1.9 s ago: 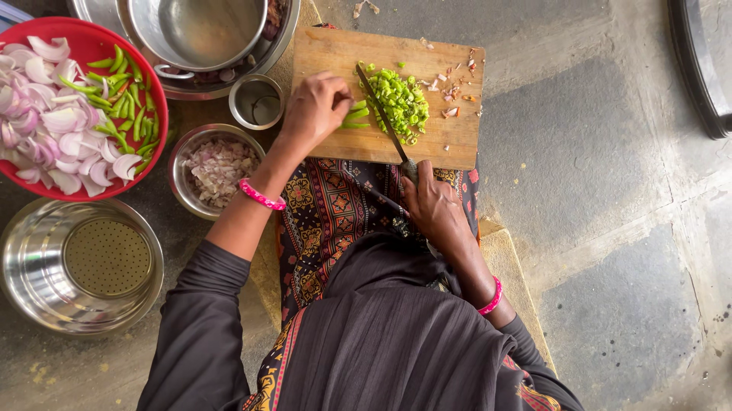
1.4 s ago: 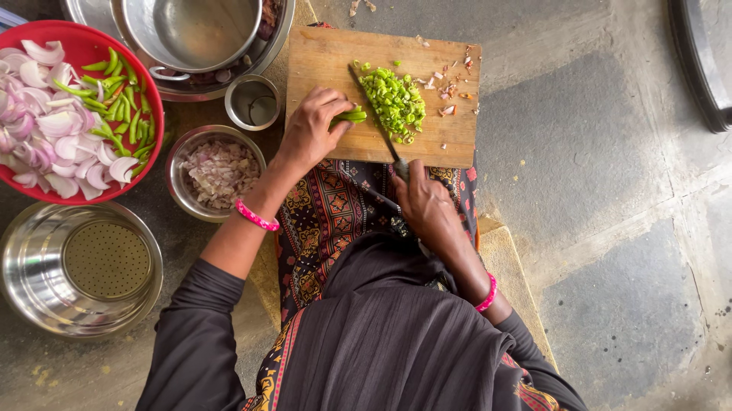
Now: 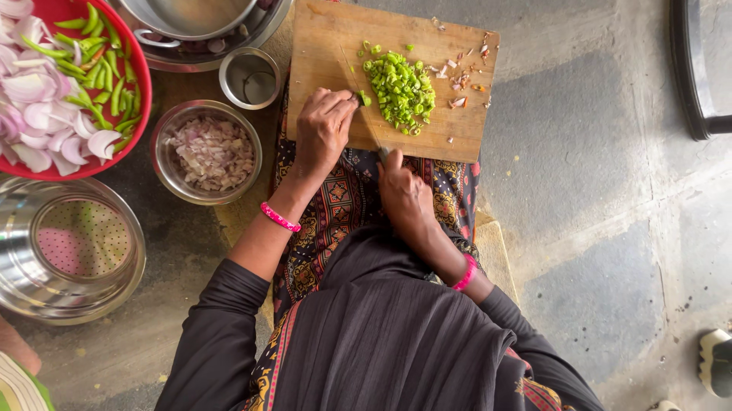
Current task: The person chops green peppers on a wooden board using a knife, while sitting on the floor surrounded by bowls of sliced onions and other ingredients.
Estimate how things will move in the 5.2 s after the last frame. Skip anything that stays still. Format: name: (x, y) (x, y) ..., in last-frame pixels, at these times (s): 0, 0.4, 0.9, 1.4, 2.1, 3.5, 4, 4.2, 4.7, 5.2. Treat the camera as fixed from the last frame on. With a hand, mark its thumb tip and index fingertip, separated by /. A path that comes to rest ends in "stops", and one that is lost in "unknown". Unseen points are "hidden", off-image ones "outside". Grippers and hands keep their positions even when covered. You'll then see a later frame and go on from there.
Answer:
kitchen knife: (368, 123) (386, 127) (369, 124) (389, 157) (378, 124) (369, 130) (365, 128) (374, 123) (365, 122) (381, 127)
right hand: (381, 166)/(397, 167) (395, 178)/(410, 182) (379, 170)/(396, 170) (401, 197)/(418, 198) (386, 163)/(392, 163) (369, 169)/(376, 169) (367, 169)/(377, 164) (379, 169)/(393, 163) (377, 163)/(393, 163) (394, 177)/(410, 175)

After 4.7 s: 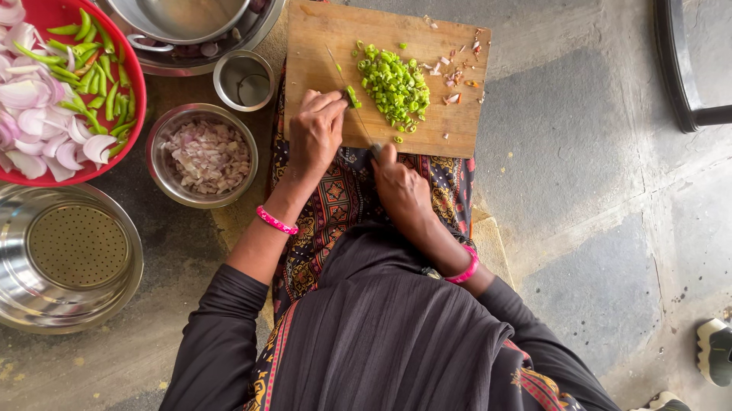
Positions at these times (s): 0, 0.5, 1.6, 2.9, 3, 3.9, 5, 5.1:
kitchen knife: (363, 121) (379, 126) (359, 117) (363, 119) (361, 119) (364, 120) (359, 143) (344, 164)
left hand: (343, 107)/(345, 99) (346, 108)/(348, 104) (340, 110)/(341, 106) (341, 112)/(338, 102) (340, 111)/(339, 102) (342, 109)/(343, 103) (337, 116)/(339, 109) (336, 120)/(339, 115)
right hand: (374, 162)/(391, 162) (393, 175)/(408, 173) (370, 157)/(387, 157) (375, 160)/(393, 159) (373, 159)/(391, 159) (377, 160)/(392, 156) (385, 170)/(392, 155) (376, 181)/(391, 164)

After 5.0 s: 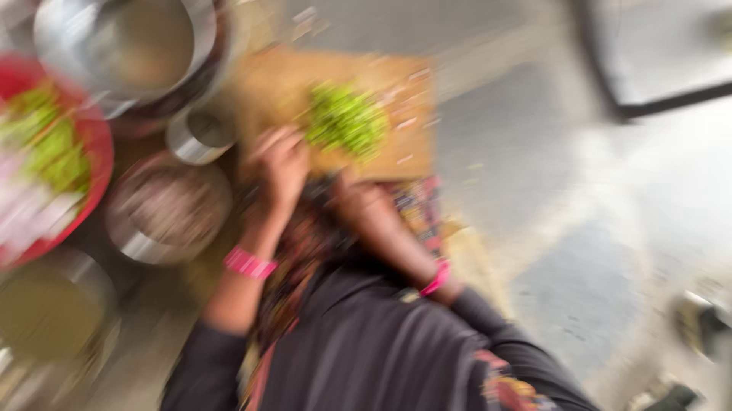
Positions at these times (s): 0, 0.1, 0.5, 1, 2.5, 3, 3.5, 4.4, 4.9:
kitchen knife: (323, 166) (310, 187) (340, 175) (355, 162) (329, 163) (327, 151) (335, 166) (326, 157) (339, 177)
small bunch of green chili peppers: hidden hidden (298, 144) (305, 142) (305, 123) (300, 125) (304, 126) (300, 133) hidden
right hand: (351, 188)/(356, 173) (344, 200)/(356, 182) (359, 212)/(374, 207) (366, 199)/(382, 198) (345, 199)/(360, 196) (343, 189)/(359, 187) (354, 203)/(369, 202) (344, 193)/(360, 187) (355, 211)/(371, 209)

